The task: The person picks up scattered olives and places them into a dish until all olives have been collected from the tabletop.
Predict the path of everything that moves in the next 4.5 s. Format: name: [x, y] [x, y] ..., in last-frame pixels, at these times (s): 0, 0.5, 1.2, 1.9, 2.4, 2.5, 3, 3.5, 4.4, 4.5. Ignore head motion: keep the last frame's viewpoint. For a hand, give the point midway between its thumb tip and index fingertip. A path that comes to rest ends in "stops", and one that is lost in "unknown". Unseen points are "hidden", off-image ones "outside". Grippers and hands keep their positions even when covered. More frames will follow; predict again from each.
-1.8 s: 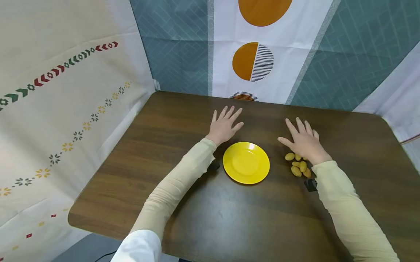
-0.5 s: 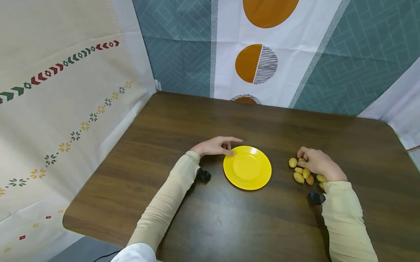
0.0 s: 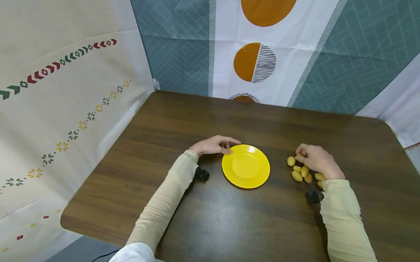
yellow-green olive: [300, 156] [299, 144] [274, 144] [259, 156] [253, 168] stops
yellow-green olive: [291, 161] [291, 161] [291, 161] [291, 161] [291, 161] [291, 161] [291, 161] [291, 161] [291, 154] [290, 151]
right hand: [295, 156] [294, 145] [271, 147] [253, 162] [259, 159] [261, 158] [278, 156] [287, 161] [287, 155] [286, 152]

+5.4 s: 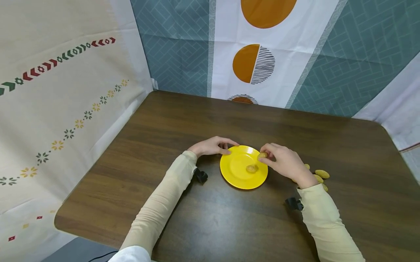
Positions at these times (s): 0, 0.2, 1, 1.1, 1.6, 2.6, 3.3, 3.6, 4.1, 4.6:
yellow-green olive: [263, 155] [259, 158] [256, 166] stops
yellow-green olive: [295, 170] [295, 170] [295, 170] [295, 170] [295, 170] [296, 169] [292, 158] [287, 155] [274, 158] [261, 156]
right hand: [259, 158] [255, 161] [263, 159] [267, 158] [286, 158] [290, 170] [287, 158] [283, 154] [270, 158] [256, 156]

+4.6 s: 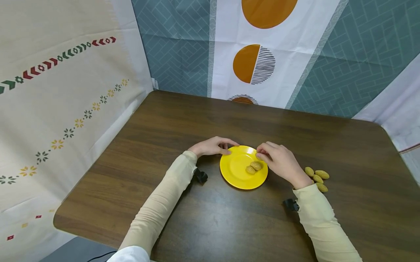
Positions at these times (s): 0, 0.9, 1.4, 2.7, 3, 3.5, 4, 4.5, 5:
yellow-green olive: [261, 156] [237, 175] stops
yellow-green olive: [309, 171] [309, 171] [309, 171] [309, 171] [308, 170] [306, 161] [303, 152] [284, 153] [269, 152]
right hand: [256, 156] [254, 157] [263, 161] [301, 167] [302, 168] [300, 159] [297, 151] [279, 153] [263, 156]

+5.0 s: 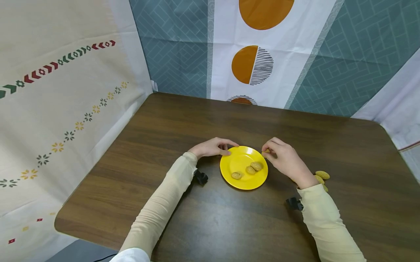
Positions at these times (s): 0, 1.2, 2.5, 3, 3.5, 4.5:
yellow-green olive: [268, 152] [234, 167] stops
yellow-green olive: [302, 177] [302, 177] [302, 177] [303, 177] [301, 167] [277, 157]
right hand: [262, 156] [256, 160] [297, 175] [298, 178] [296, 170] [277, 160]

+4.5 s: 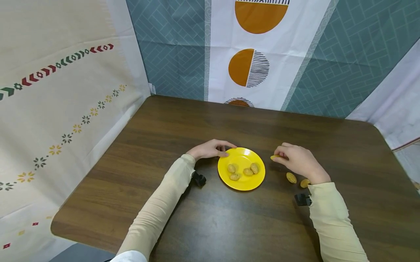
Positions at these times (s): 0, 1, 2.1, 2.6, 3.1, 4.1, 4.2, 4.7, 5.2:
yellow-green olive: [274, 158] [255, 154] [240, 161] stops
yellow-green olive: [291, 178] [291, 178] [291, 178] [291, 177] [290, 176] [283, 152] [280, 151] [250, 162] [250, 162]
right hand: [274, 161] [253, 157] [281, 168] [287, 179] [286, 178] [280, 155] [278, 154] [262, 156] [265, 157]

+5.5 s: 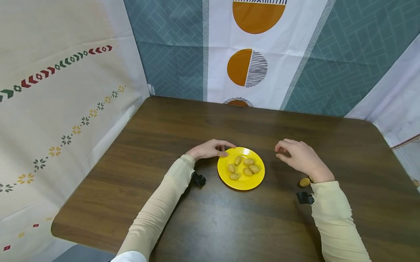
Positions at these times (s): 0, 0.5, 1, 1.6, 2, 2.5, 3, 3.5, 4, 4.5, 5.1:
long yellow-green olive: [318, 174] [318, 174] [318, 173] [317, 171] [313, 160] [302, 152] [277, 150] [258, 156] [255, 162] stops
right hand: [276, 156] [299, 165] [313, 172] [312, 169] [310, 158] [296, 152] [273, 152] [255, 158] [258, 158] [274, 159] [308, 184]

